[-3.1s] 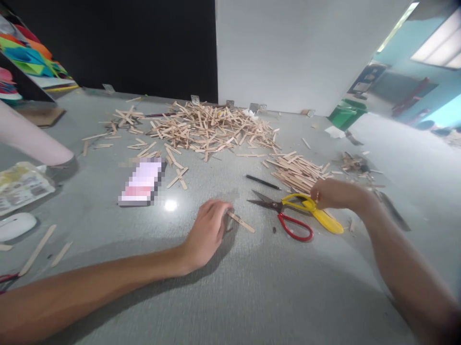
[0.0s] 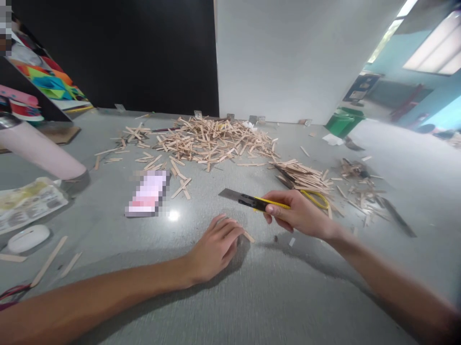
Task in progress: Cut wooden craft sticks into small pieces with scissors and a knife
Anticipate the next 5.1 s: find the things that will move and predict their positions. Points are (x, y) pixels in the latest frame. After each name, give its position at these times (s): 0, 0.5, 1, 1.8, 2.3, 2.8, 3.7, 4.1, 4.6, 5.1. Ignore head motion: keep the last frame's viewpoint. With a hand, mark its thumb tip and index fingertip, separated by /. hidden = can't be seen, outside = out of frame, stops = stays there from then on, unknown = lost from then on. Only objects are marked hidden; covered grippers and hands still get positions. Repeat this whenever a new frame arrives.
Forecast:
yellow utility knife: (264, 203) (265, 201) (266, 202) (271, 214) (272, 216) (271, 217) (269, 214) (265, 205) (273, 194) (277, 191)
left hand: (234, 238)/(247, 236) (233, 238)/(246, 236) (234, 238)/(247, 236) (235, 234)/(245, 229) (238, 209)/(236, 225) (236, 217)/(236, 227) (235, 212)/(235, 218) (228, 205)/(225, 210) (233, 208)/(229, 213) (242, 253)/(247, 245)
right hand: (261, 208)/(261, 215) (261, 202)/(265, 215) (262, 204)/(265, 214) (269, 218)/(276, 230) (272, 219)/(279, 231) (269, 221)/(277, 232) (274, 219)/(273, 226) (271, 210)/(264, 200) (271, 189)/(257, 193) (286, 174)/(265, 188)

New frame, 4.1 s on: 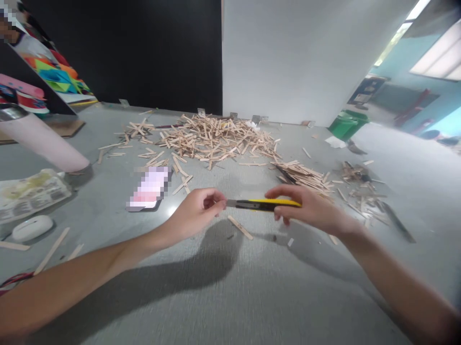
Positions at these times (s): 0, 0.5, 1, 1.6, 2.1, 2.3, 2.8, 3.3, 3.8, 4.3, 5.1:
yellow utility knife: (265, 204) (273, 194) (278, 191) (285, 201) (287, 234) (288, 237) (291, 241) (291, 259) (246, 318) outside (273, 340)
wooden craft stick: (241, 227) (241, 227) (241, 227) (240, 227) (240, 228) (239, 230) (241, 229) (238, 214) (227, 203) (222, 193) (216, 180)
left hand: (229, 203)/(226, 208) (233, 206)/(230, 211) (240, 251)/(246, 243) (243, 260)/(246, 236) (239, 258)/(247, 241) (236, 250)/(242, 245) (231, 226)/(232, 229) (223, 214)/(224, 222) (210, 212)/(215, 220) (229, 199)/(233, 208) (206, 181)/(206, 188)
right hand: (271, 210)/(264, 200) (272, 188)/(258, 192) (287, 175)/(265, 187) (256, 203)/(260, 207) (250, 224)/(248, 230) (252, 225)/(249, 230) (254, 223)/(251, 225) (254, 235)/(248, 233) (241, 334)/(250, 332) (234, 335)/(239, 328) (234, 320)/(233, 302)

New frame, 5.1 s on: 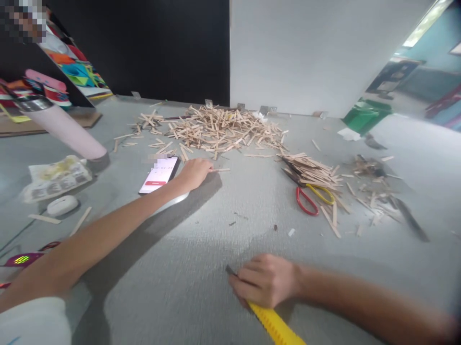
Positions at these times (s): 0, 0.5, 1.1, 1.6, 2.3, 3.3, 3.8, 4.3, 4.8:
yellow utility knife: (267, 316) (266, 317) (267, 316) (301, 233) (291, 237) (289, 232) stops
wooden craft stick: (220, 170) (227, 178) (237, 190) (245, 225) (248, 224) stops
right hand: (232, 296)/(232, 281) (232, 295)/(231, 280) (233, 291)/(232, 279) (266, 208)/(262, 211) (255, 217)/(255, 216) (251, 217)/(250, 220) stops

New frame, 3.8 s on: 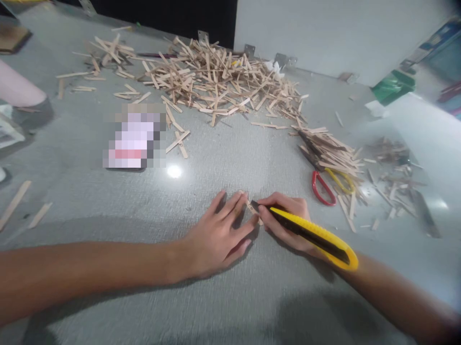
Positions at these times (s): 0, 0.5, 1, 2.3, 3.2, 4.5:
yellow utility knife: (308, 233) (308, 234) (308, 234) (307, 245) (311, 245) (305, 237)
right hand: (261, 210)/(258, 211) (260, 210)/(258, 211) (260, 210)/(258, 211) (261, 212)/(262, 220) (264, 212)/(264, 220) (260, 210)/(259, 213)

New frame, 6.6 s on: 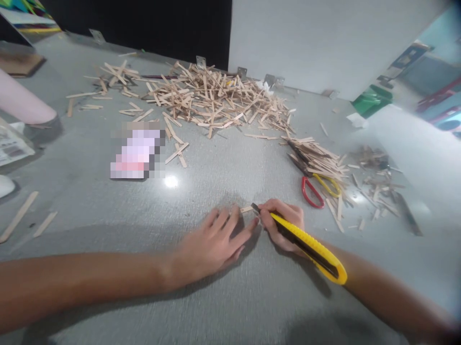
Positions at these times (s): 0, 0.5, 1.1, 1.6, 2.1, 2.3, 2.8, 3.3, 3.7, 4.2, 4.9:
yellow utility knife: (304, 243) (303, 242) (296, 232) (296, 231) (295, 232) (293, 235) (293, 235) (297, 236) (299, 237) (305, 240) (298, 232)
left hand: (240, 242)/(254, 220) (239, 244)/(246, 234) (238, 242)/(253, 216) (240, 244)/(252, 216) (240, 245)/(252, 216) (239, 245)/(254, 215) (241, 247)/(258, 224) (243, 248)/(262, 223) (241, 246)/(261, 223) (243, 249)/(260, 218) (244, 250)/(256, 216)
right hand: (263, 212)/(260, 216) (262, 210)/(261, 215) (256, 211)/(257, 217) (254, 211)/(253, 215) (254, 211)/(254, 215) (253, 212)/(253, 216) (254, 213)/(254, 219) (256, 213)/(257, 221) (257, 213)/(262, 224) (260, 213)/(260, 221) (256, 210)/(256, 215)

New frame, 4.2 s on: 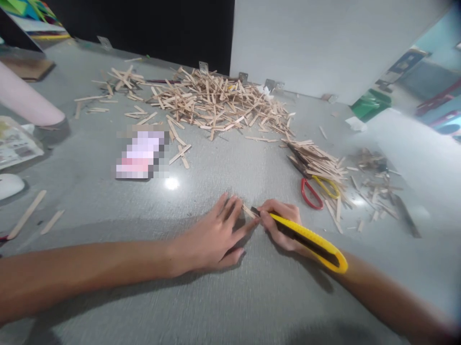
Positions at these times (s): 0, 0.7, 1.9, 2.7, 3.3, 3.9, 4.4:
yellow utility knife: (304, 240) (297, 232) (297, 232) (296, 232) (298, 235) (305, 238) (298, 231)
left hand: (244, 249)/(261, 218) (245, 250)/(256, 217) (242, 250)/(257, 219) (246, 255)/(260, 221) stops

